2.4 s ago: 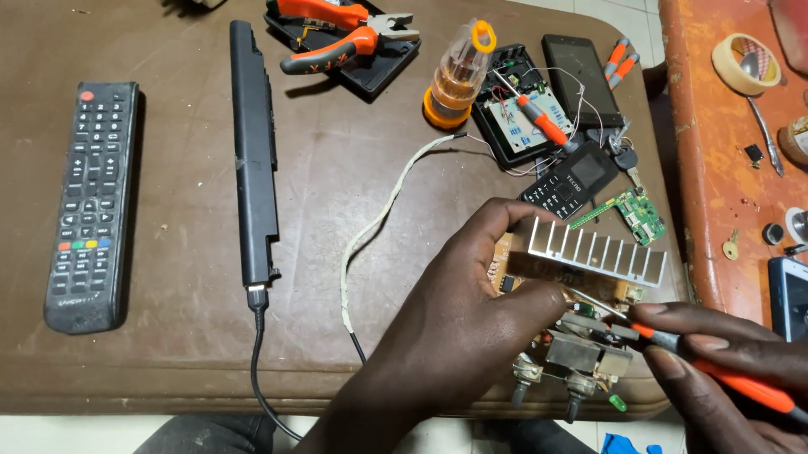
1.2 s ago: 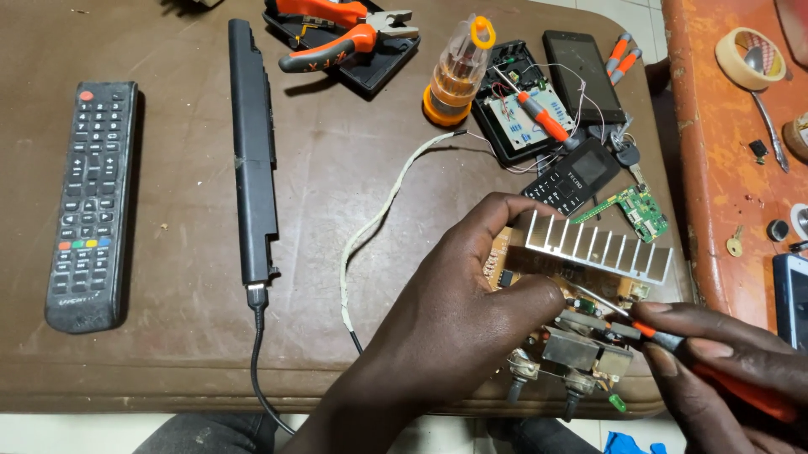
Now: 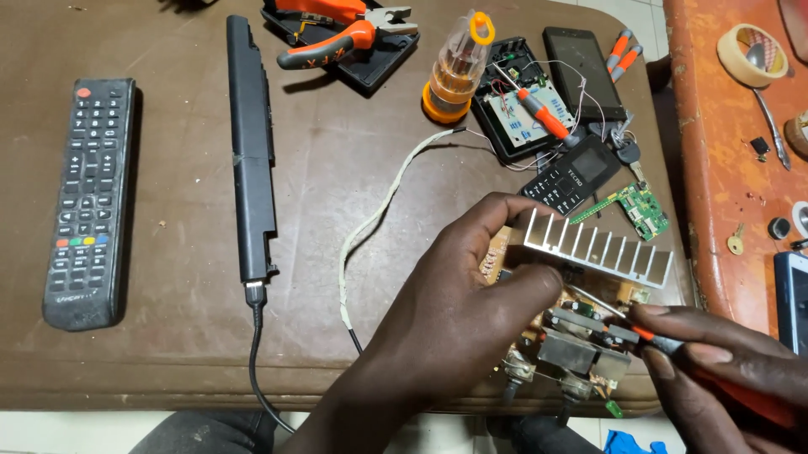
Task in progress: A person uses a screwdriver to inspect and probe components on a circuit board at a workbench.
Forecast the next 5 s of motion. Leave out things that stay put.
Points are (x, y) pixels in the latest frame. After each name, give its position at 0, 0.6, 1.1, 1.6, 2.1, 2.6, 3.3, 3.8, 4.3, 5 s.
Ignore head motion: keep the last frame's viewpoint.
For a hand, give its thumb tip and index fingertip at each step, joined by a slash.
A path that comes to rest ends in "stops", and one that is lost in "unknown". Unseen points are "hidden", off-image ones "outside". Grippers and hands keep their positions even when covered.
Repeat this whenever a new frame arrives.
left hand: (545, 275)/(566, 236) (539, 292)/(558, 246) (545, 291)/(566, 236) (551, 290)/(565, 233) (543, 281)/(557, 235) (541, 269)/(561, 238) (541, 271)/(565, 238) (547, 286)/(565, 240) (540, 288)/(562, 240) (547, 283)/(568, 240)
right hand: (660, 367)/(694, 346) (645, 372)/(669, 349) (650, 373)/(689, 350) (660, 392)/(688, 355) (656, 374)/(690, 354) (662, 385)/(678, 347) (658, 371)/(693, 355) (646, 366)/(696, 361) (637, 371)/(672, 354) (661, 385)/(688, 361)

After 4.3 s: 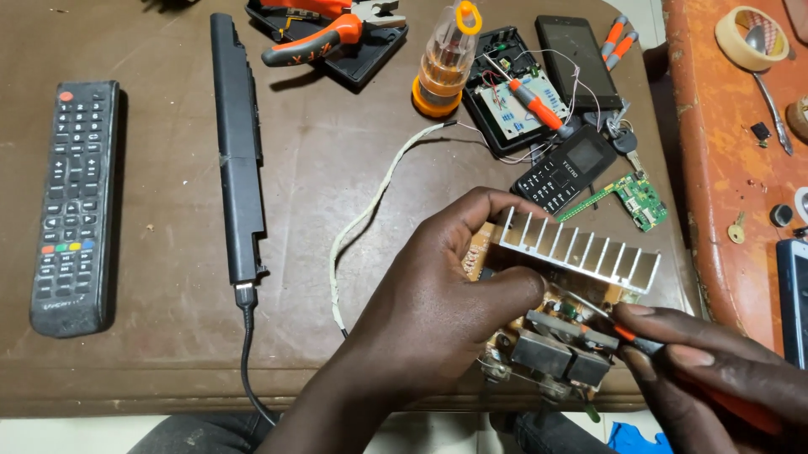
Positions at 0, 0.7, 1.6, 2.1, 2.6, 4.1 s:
left hand: (531, 282)/(553, 233) (536, 278)/(559, 232) (545, 287)/(561, 226) (538, 259)/(557, 223) (536, 259)/(561, 225) (530, 261)/(553, 231)
right hand: (634, 365)/(669, 347) (659, 379)/(685, 353) (653, 364)/(644, 333) (650, 376)/(691, 354) (660, 373)/(697, 357) (656, 372)/(682, 351)

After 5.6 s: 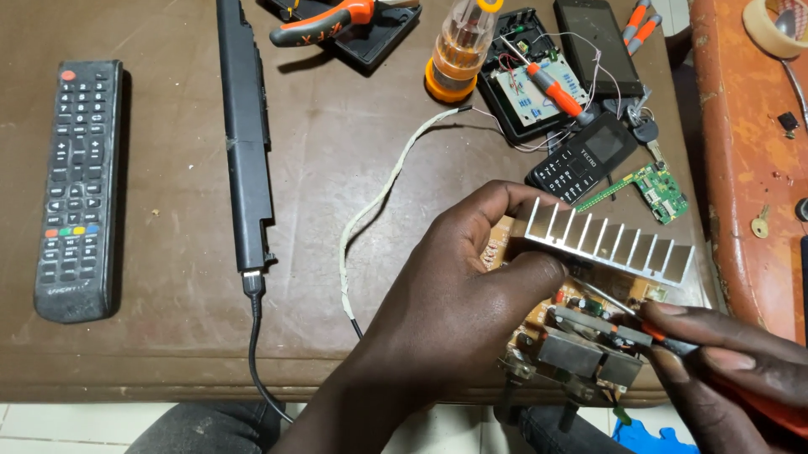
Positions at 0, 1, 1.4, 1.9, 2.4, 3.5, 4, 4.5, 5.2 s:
right hand: (672, 353)/(665, 339) (671, 379)/(700, 347) (682, 360)/(670, 340) (664, 355)/(689, 350) (668, 370)/(703, 352) (669, 382)/(701, 356) (669, 363)/(712, 356) (669, 364)/(706, 350) (675, 372)/(713, 352)

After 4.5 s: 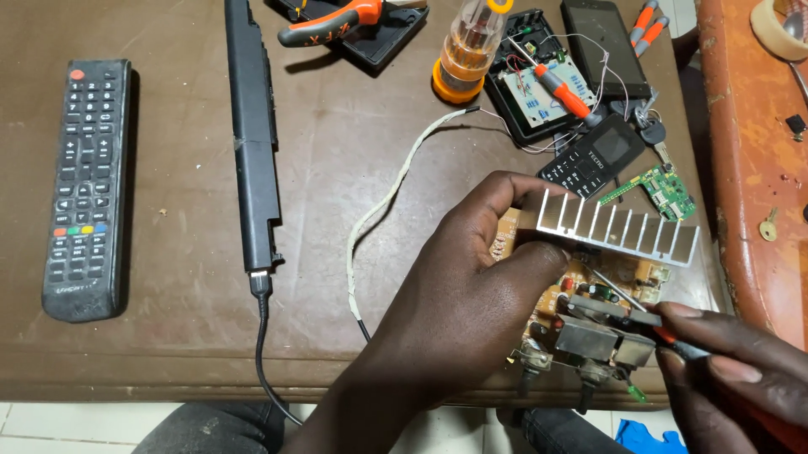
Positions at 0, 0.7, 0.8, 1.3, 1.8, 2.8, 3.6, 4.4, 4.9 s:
circuit board with finned aluminium heatsink: (596, 280) (599, 280) (602, 280) (596, 283) (597, 293) (609, 290) (602, 284) (610, 295) (602, 294)
orange and grey precision screwdriver: (694, 353) (701, 354) (704, 355) (712, 344) (704, 341) (690, 355) (728, 326) (712, 332) (708, 338)
left hand: (548, 250)/(576, 213) (552, 248)/(580, 215) (558, 250)/(581, 215) (551, 262)/(587, 213) (564, 258)/(595, 229) (568, 264)/(605, 234) (566, 253)/(579, 226) (580, 277)/(597, 231) (575, 281)/(595, 225)
right hand: (676, 365)/(713, 351) (681, 372)/(721, 353) (684, 368)/(724, 354) (696, 369)/(740, 350) (686, 346)/(728, 350) (662, 338)/(645, 311) (735, 347)/(766, 312) (693, 336)/(748, 323) (690, 346)/(746, 328)

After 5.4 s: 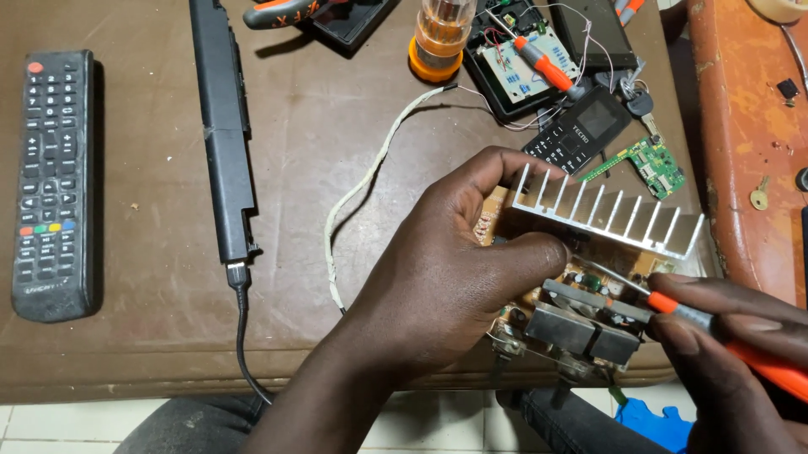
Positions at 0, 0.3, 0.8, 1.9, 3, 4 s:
orange and grey precision screwdriver: (694, 318) (691, 315) (698, 315) (688, 331) (681, 337) (690, 323)
left hand: (554, 251)/(569, 195) (550, 248)/(569, 194) (559, 242)/(569, 187) (551, 243)/(562, 185) (551, 253)/(565, 188) (545, 233)/(559, 184)
right hand: (666, 326)/(738, 327) (657, 328)/(723, 325) (677, 322)/(718, 322) (654, 338)/(694, 349) (648, 352)/(700, 331) (659, 321)/(680, 336)

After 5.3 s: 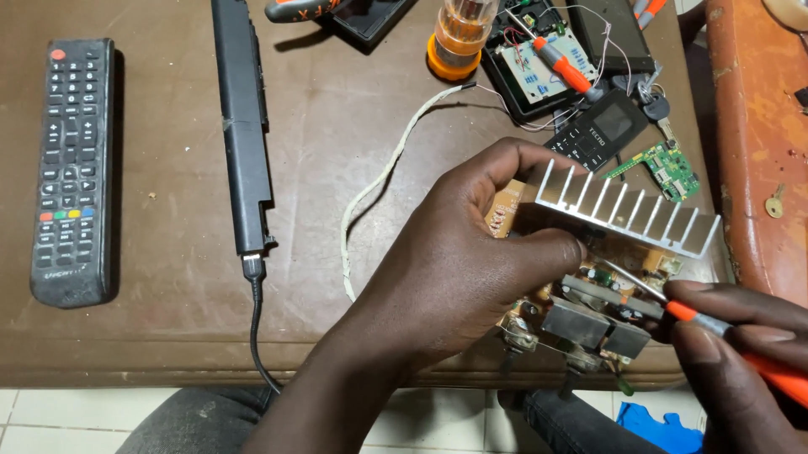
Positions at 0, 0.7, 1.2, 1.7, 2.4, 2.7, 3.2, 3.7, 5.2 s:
circuit board with finned aluminium heatsink: (596, 265) (588, 281) (589, 286) (585, 285) (591, 283) (590, 283) (588, 277) (594, 279) (595, 285)
orange and grey precision screwdriver: (713, 325) (720, 334) (716, 337) (718, 332) (719, 342) (711, 356) (676, 346) (705, 350) (721, 347)
left hand: (574, 251)/(587, 186) (566, 252)/(593, 210) (569, 268)/(597, 213) (565, 271)/(588, 211) (571, 271)/(588, 214) (573, 272)/(591, 224) (567, 265)/(586, 213) (571, 239)/(596, 208) (571, 243)/(596, 214)
right hand: (691, 340)/(754, 324) (705, 338)/(698, 349) (697, 338)/(686, 317) (693, 335)/(688, 321) (697, 331)/(680, 350) (687, 344)/(679, 328) (706, 356)/(656, 319) (682, 338)/(673, 326) (698, 345)/(690, 374)

